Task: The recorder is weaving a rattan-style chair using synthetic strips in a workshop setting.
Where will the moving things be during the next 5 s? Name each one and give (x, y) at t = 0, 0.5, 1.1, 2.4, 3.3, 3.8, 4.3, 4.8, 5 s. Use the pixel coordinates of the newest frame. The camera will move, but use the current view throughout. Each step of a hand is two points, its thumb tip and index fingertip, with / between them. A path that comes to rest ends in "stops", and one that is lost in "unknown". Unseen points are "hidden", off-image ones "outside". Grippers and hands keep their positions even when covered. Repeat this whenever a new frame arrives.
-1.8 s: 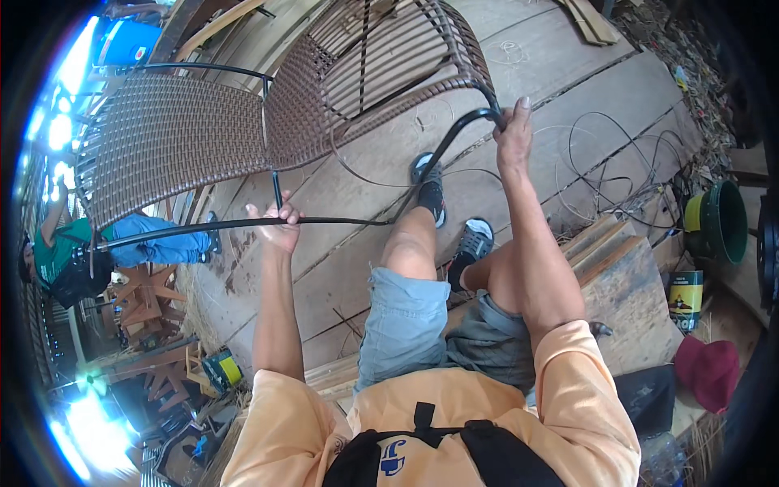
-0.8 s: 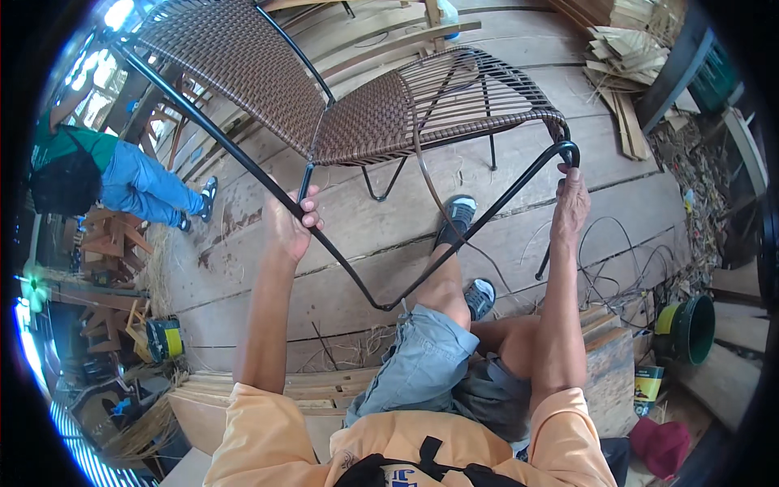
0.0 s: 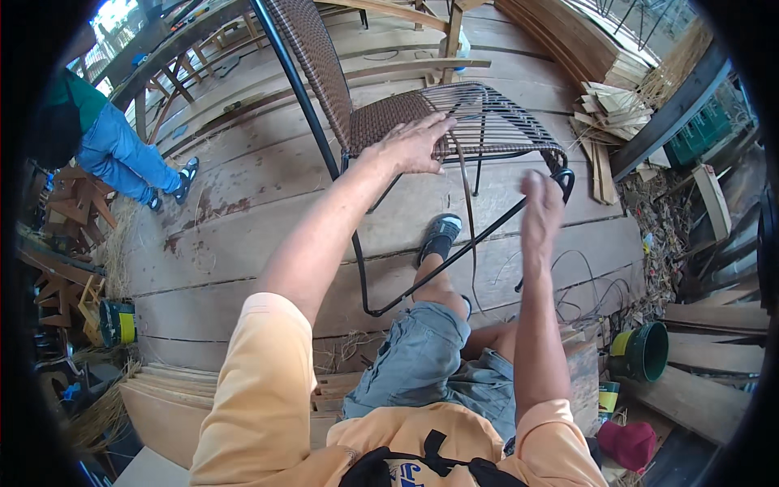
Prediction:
long brown synthetic weaving strip: (469, 207) (455, 170) (453, 184) (458, 186) (464, 209) (461, 233) (472, 213) (469, 217) (474, 221)
left hand: (437, 169)/(450, 119) (445, 161)/(451, 129) (443, 155)/(452, 128) (432, 168)/(446, 163) (430, 169)/(443, 158) (452, 178)/(463, 191) (458, 180)/(462, 200) (451, 180)/(453, 203) (449, 170)/(449, 181)
right hand: (532, 176)/(527, 178) (451, 178)/(442, 182) (454, 192)/(441, 203) (454, 171)/(445, 175) (483, 159)/(478, 158) (512, 252)/(507, 256) unknown

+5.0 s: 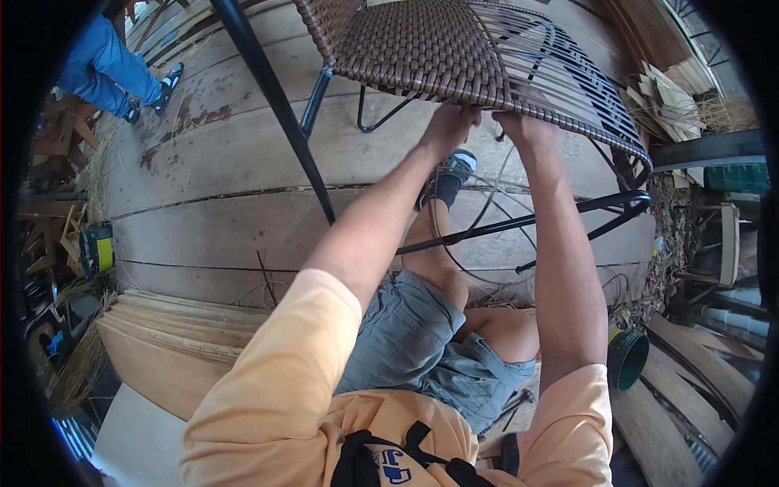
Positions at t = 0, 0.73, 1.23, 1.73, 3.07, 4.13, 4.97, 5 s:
brown woven chair with black metal frame: (358, 41) (489, 134) (365, 61) (360, 48) (345, 29) (533, 46) (363, 126) (365, 134)
long brown synthetic weaving strip: (497, 177) (502, 223) (596, 451) (469, 318) (682, 276) (406, 131) (502, 234) (501, 236)
left hand: (479, 104)/(475, 117) (430, 153)/(434, 136) (474, 168)/(480, 127) (489, 129)/(487, 118) (514, 25)/(491, 31) outside (487, 207)/(483, 196) (491, 220)/(487, 208)
right hand: (494, 96)/(498, 88) (583, 262)/(552, 259) (584, 446)/outside outside (674, 448)/(684, 438) (498, 59)/(501, 52) (460, 196)/(469, 183) (466, 202)/(475, 192)

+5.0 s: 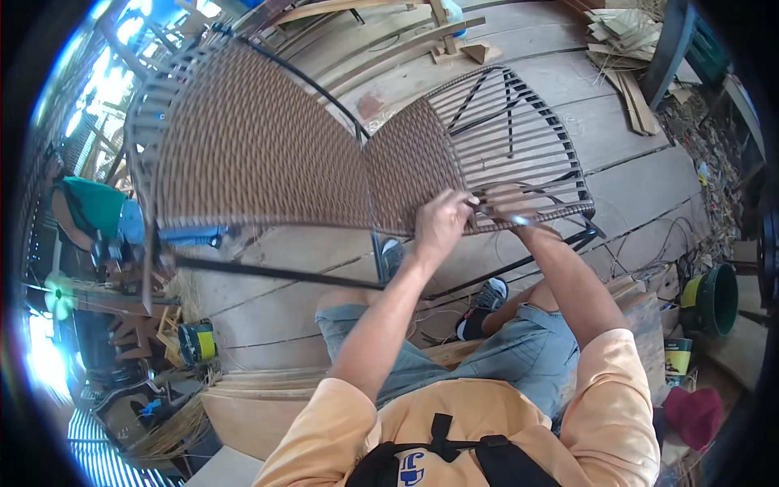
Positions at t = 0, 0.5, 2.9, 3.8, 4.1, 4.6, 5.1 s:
brown woven chair with black metal frame: (374, 183) (388, 194) (391, 207) stops
long brown synthetic weaving strip: (505, 215) (525, 238) (597, 472) (487, 145) (574, 238) (514, 173) (580, 285)
left hand: (469, 199)/(466, 193) (491, 207)/(489, 203) unknown
right hand: (477, 207)/(483, 197) (498, 245)/(503, 228) (739, 214)/(731, 183) (584, 278)/(562, 287) (741, 190)/(741, 177) (732, 285)/(734, 284) (589, 260)/(573, 262)

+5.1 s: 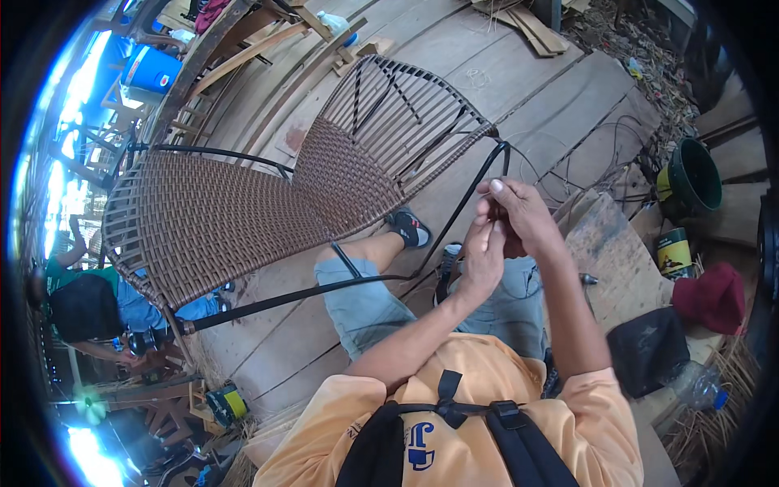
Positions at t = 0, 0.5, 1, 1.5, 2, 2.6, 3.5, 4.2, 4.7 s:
long brown synthetic weaving strip: (497, 209) (449, 216) (434, 246) (474, 194) (464, 185) (476, 196) (462, 181) (444, 163) (438, 155)
left hand: (496, 223)/(504, 223) (413, 211)/(407, 181) (400, 211)/(407, 205) (440, 175)/(433, 166) (433, 177)/(430, 165) (445, 172)/(432, 163) (428, 161)/(420, 160) (399, 145)/(394, 135) (392, 133)/(387, 126)
right hand: (491, 182)/(481, 192) (477, 236)/(470, 227) (454, 271)/(450, 267) (499, 231)/(491, 228) (493, 217)/(484, 212) (505, 232)/(496, 229) (490, 207)/(488, 206) (477, 192)/(485, 198) (483, 194)/(486, 203)

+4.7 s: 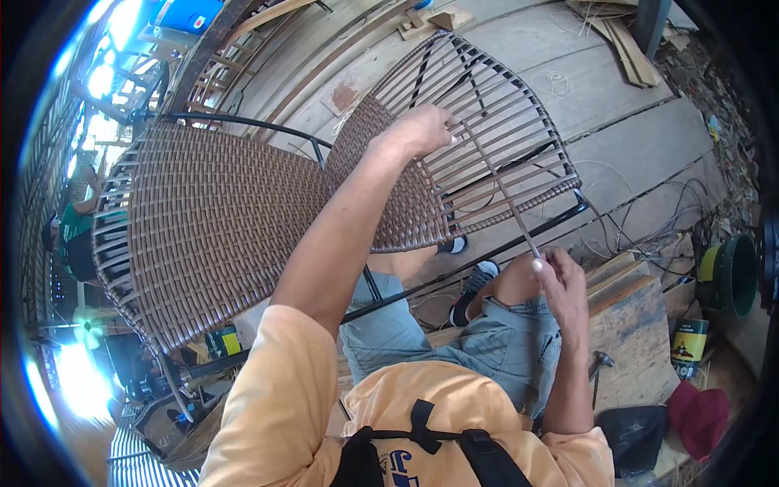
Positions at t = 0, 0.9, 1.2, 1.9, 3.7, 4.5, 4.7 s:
brown woven chair with black metal frame: (335, 195) (355, 201) (364, 197) (357, 200) (306, 228) (250, 186) (288, 160)
long brown synthetic weaving strip: (502, 186) (490, 178) (490, 177) (479, 161) (606, 81) stops
left hand: (453, 138)/(449, 127) (430, 110)/(426, 98) (435, 114)/(431, 100) (419, 101)/(411, 96) (126, 112)/(127, 101) (104, 123)/(140, 112) (102, 149)/(126, 114)
right hand: (540, 256)/(538, 262) (540, 255)/(542, 264) (545, 257)/(544, 268) (529, 237)/(532, 247) (296, 363)/(275, 321) (305, 277)/(312, 272) (302, 236)/(311, 231)

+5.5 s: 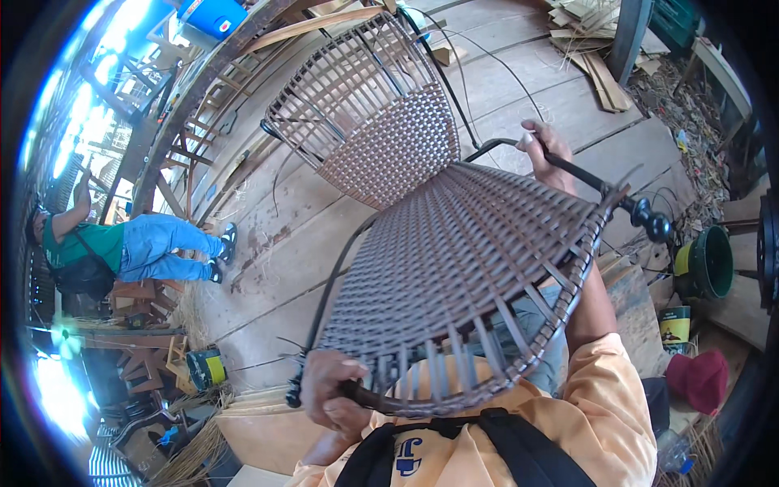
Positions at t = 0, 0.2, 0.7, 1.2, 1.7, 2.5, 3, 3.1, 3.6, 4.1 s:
brown woven chair with black metal frame: (426, 195) (449, 209) (445, 232) (448, 224) (429, 218) (429, 218) (429, 218) (429, 218) (429, 218) (437, 214)
long brown synthetic weaving strip: (505, 67) (505, 67) (505, 67) (505, 67) (505, 67) (516, 102) (312, 246) (296, 258) (534, 130) (526, 122)
left hand: (335, 409)/(353, 368) (395, 420)/(411, 384) (422, 376)/(415, 354) (323, 275)/(312, 256) (319, 230)/(317, 227) (345, 190)/(336, 186) (234, 403)/(234, 408) (228, 444)/(230, 450) (286, 320)/(271, 311) (383, 249)/(379, 252)
right hand: (529, 138)/(526, 126) (556, 185)/(556, 177) (536, 251)/(549, 231) (548, 267)/(555, 258) (550, 162)/(551, 165) unknown

